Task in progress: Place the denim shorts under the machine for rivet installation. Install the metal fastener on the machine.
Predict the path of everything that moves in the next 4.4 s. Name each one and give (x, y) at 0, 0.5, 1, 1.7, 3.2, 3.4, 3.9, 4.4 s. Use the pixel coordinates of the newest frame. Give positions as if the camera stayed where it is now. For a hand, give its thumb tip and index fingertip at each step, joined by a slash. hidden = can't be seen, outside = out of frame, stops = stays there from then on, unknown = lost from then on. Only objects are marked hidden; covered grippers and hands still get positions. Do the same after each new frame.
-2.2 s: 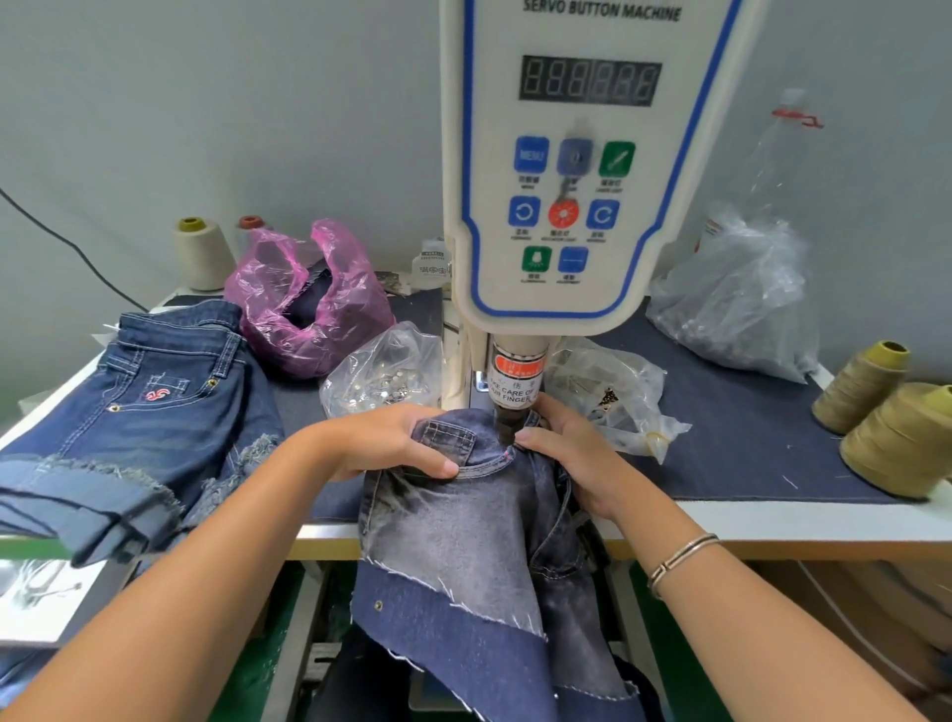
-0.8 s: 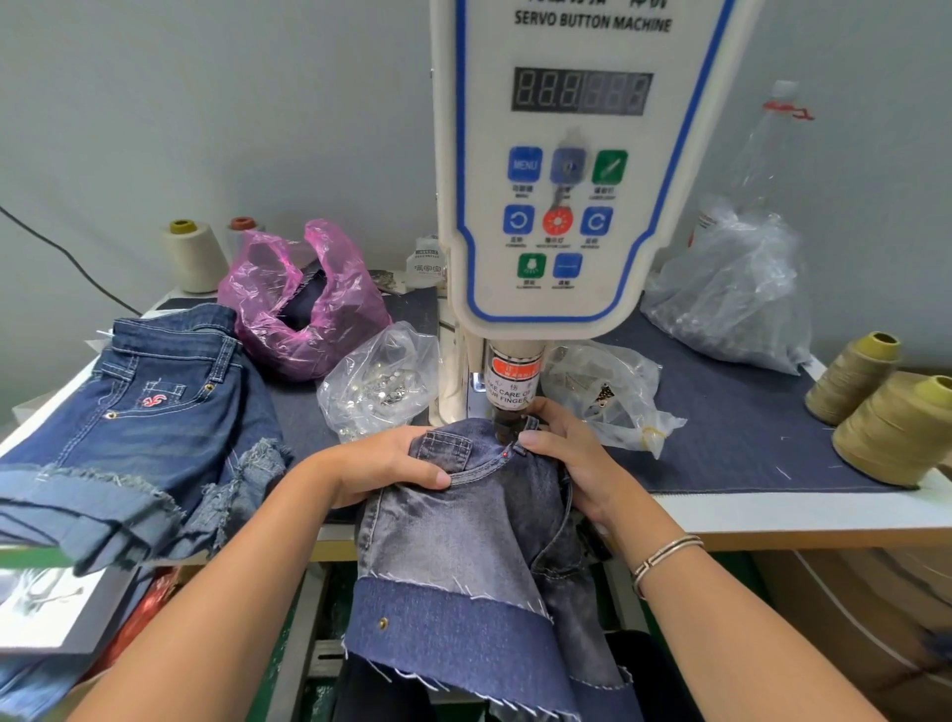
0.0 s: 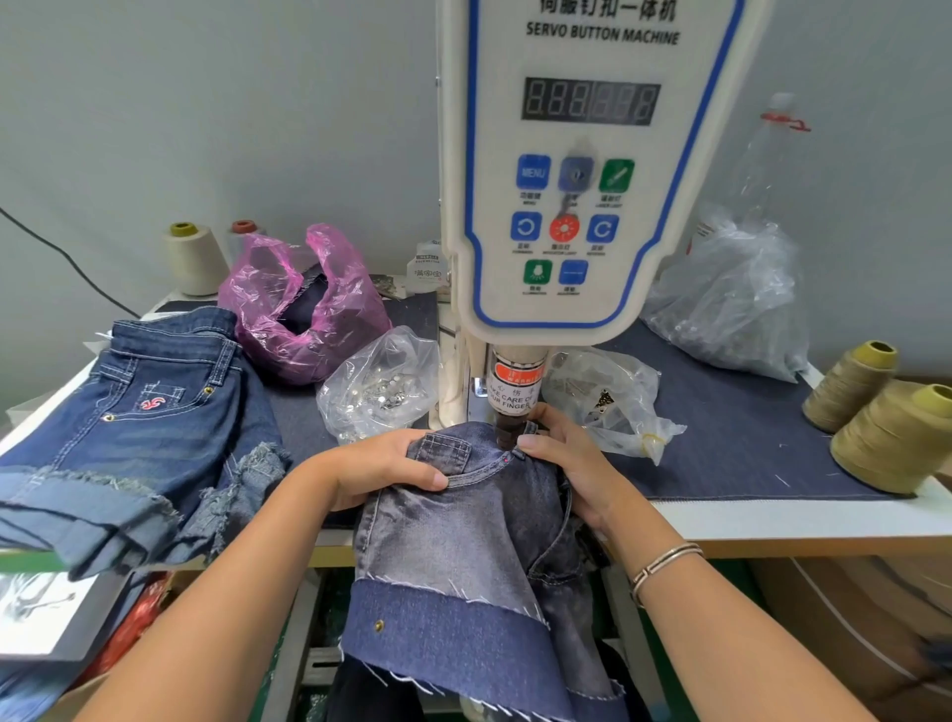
grey denim shorts with blue cuffs: (470, 566) (470, 566) (470, 565) (465, 565) (434, 573) (426, 571) (426, 576) (240, 531)
small brass rivet cap: hidden hidden hidden hidden (525, 430) (520, 439) (516, 442) (512, 446)
left hand: (449, 483)/(467, 459) (448, 485)/(466, 462) (449, 485)/(466, 461) (451, 480)/(472, 458) (427, 494)/(463, 467) (417, 497)/(455, 477) (415, 516)/(436, 517) (219, 393)/(275, 380)
right hand: (514, 444)/(501, 417) (514, 445)/(508, 419) (515, 442)/(502, 417) (598, 368)/(599, 383) (521, 428)/(522, 434) (518, 442)/(516, 454) (506, 450)/(519, 458) (501, 451)/(497, 463)

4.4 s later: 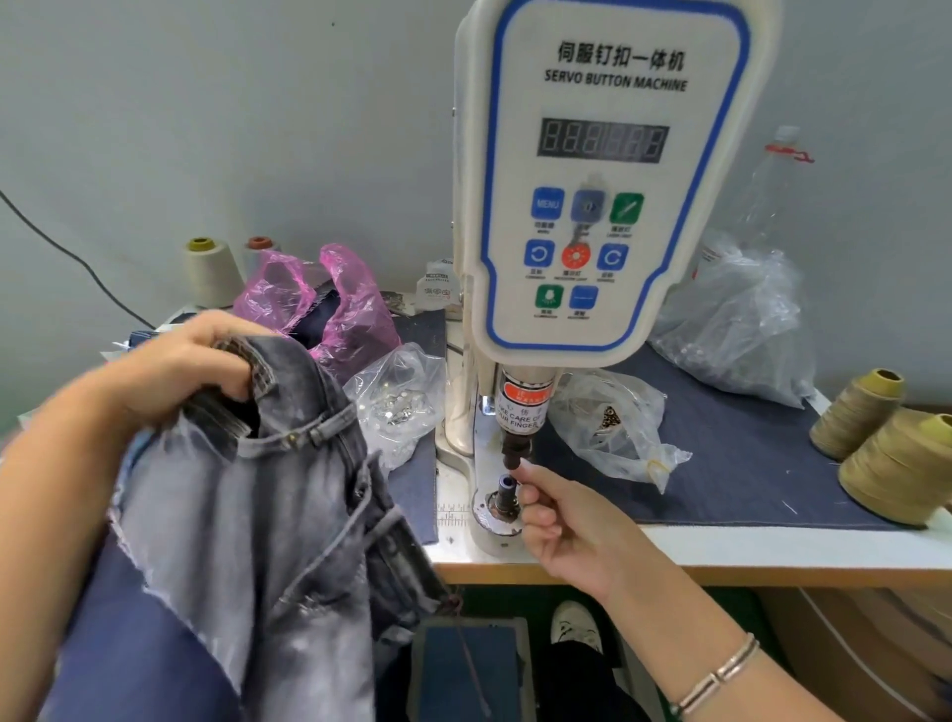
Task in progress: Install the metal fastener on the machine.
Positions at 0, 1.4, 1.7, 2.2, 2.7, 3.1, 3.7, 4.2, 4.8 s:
grey denim shorts with blue cuffs: (245, 543) (232, 504) stops
small silver rivet pin: hidden hidden hidden hidden (407, 409) (412, 410) (379, 409) (428, 503) (508, 476)
left hand: (233, 405)/(288, 393) (405, 413)/(411, 410) (402, 416)/(409, 413) (399, 419)/(405, 421) (406, 409)/(409, 414) (419, 413)/(404, 424) (388, 407)/(375, 427) (393, 396)/(382, 412) (386, 377)/(369, 415)
right hand: (507, 470)/(502, 482) (583, 448)/(571, 450) (580, 459)/(564, 460) (576, 460)/(562, 460) (582, 463)/(565, 461) (457, 528)/(443, 510) (378, 408)/(387, 407) (419, 509)/(420, 522) (507, 472)/(508, 476)

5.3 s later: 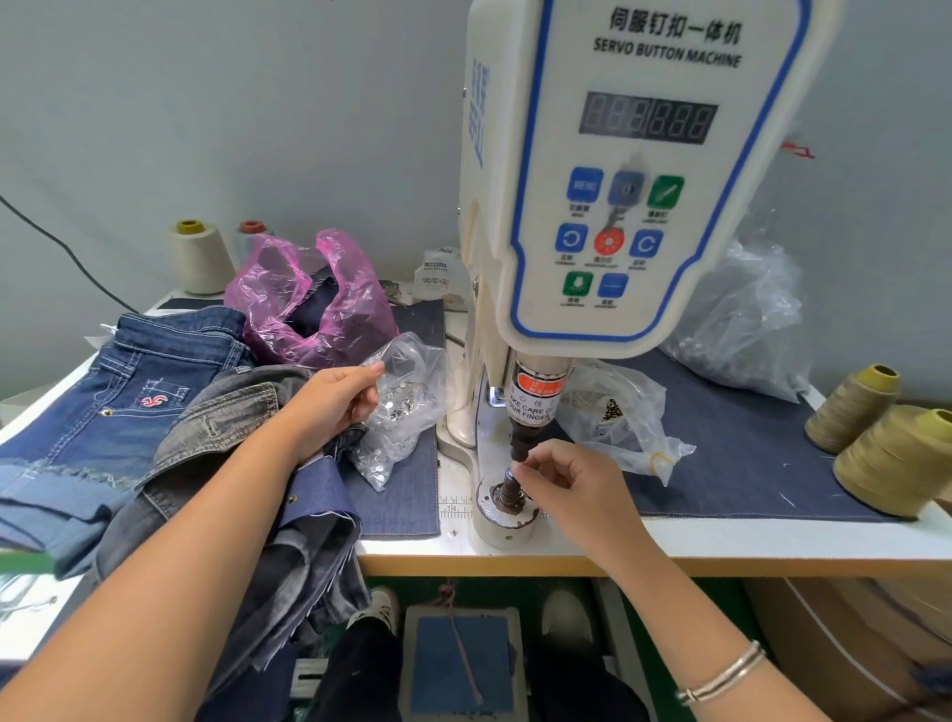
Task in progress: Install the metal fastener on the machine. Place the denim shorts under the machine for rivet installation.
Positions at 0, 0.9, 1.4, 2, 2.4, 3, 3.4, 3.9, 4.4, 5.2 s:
grey denim shorts with blue cuffs: (235, 514) (235, 514) (230, 523) (283, 532) (385, 580) (485, 640) (520, 606) (531, 585) (541, 568) (559, 570)
left hand: (383, 366)/(375, 402) (377, 359)/(380, 398) (319, 352)/(292, 322) (301, 374)/(346, 353) (371, 447)/(416, 411) (458, 557)/(417, 550) (481, 512)/(495, 492) (499, 471)/(496, 466) (485, 478)/(502, 446) (496, 485)/(515, 454)
right hand: (509, 468)/(517, 475) (469, 538)/(452, 538) (304, 568)/(294, 494) (368, 468)/(395, 401) (481, 525)/(451, 499) (521, 579)/(497, 567) (535, 502)/(517, 479) (540, 498)/(515, 475) (557, 479)/(526, 434) (580, 482)/(553, 438)

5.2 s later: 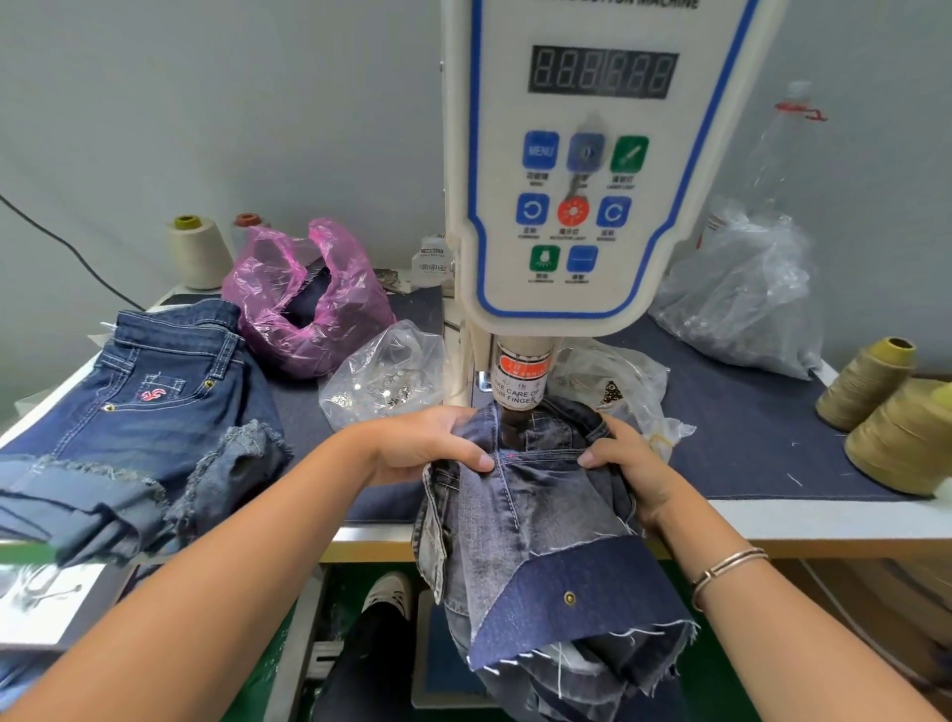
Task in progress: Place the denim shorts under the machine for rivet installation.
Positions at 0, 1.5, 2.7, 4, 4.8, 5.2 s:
grey denim shorts with blue cuffs: (547, 554) (535, 562) (537, 566) (533, 562) (532, 561) (503, 577)
left hand: (489, 470)/(511, 439) (477, 467)/(466, 466) (479, 470)/(473, 453) (475, 469)/(485, 462) (476, 470)/(507, 441) (474, 450)/(499, 454)
right hand: (577, 465)/(549, 422) (580, 465)/(559, 404) (583, 464)/(566, 406) (581, 462)/(564, 405) (575, 470)/(559, 423) (548, 518)/(543, 465)

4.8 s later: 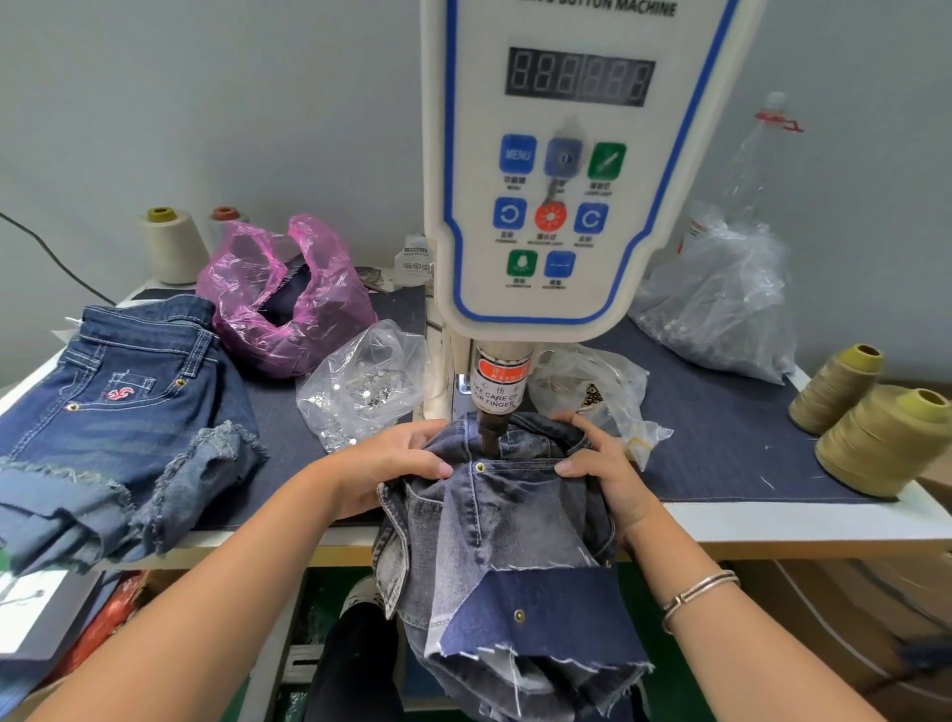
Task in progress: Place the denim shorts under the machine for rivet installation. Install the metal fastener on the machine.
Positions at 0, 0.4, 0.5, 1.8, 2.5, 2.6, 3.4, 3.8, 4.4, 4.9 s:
grey denim shorts with blue cuffs: (509, 566) (478, 582) (474, 588) (294, 565) (141, 431) (145, 455) (122, 448) stops
small silver rivet pin: hidden hidden hidden hidden hidden hidden hidden hidden (378, 389) (467, 447)
left hand: (455, 473)/(487, 443) (453, 454)/(479, 457) (471, 457)/(477, 460) (408, 457)/(442, 370) (107, 275)/(100, 209) (196, 292)/(227, 254) (370, 392)/(378, 398) (370, 395)/(378, 400) (380, 388)/(372, 390) (461, 453)/(467, 446)
right hand: (555, 473)/(540, 426) (526, 522)/(522, 469) (524, 526)/(519, 472) (415, 470)/(389, 458) (188, 565)/(164, 479) (206, 554)/(180, 494) (356, 542)/(325, 532) (378, 584)/(343, 581) (410, 609)/(374, 589) (499, 539)/(468, 536)

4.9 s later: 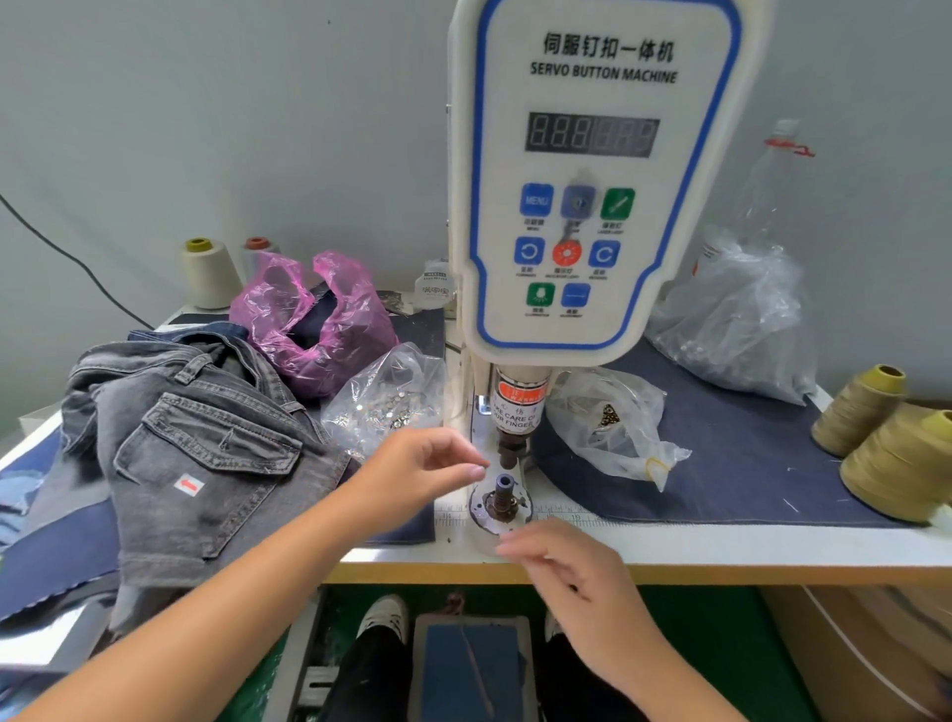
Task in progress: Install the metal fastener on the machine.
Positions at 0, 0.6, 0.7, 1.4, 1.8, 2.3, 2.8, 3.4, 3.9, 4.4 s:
small silver rivet pin: (486, 467) (507, 475) (506, 474) (507, 473) (505, 478) stops
small brass rivet cap: hidden hidden hidden hidden hidden hidden hidden hidden (568, 437) (514, 470)
left hand: (481, 473)/(487, 466) (506, 474)/(510, 475) (508, 474)/(511, 474) (505, 474)/(505, 479) (506, 477)/(514, 480) (448, 445)/(462, 447) (441, 432)/(454, 438) stops
right hand: (519, 559)/(489, 555) (514, 498)/(506, 471) (515, 500)/(504, 470) (527, 492)/(517, 469) (587, 493)/(583, 461) (601, 418)/(599, 421) (616, 422)/(609, 416) (605, 418)/(605, 414) (561, 430)/(560, 438) (502, 474)/(500, 483)

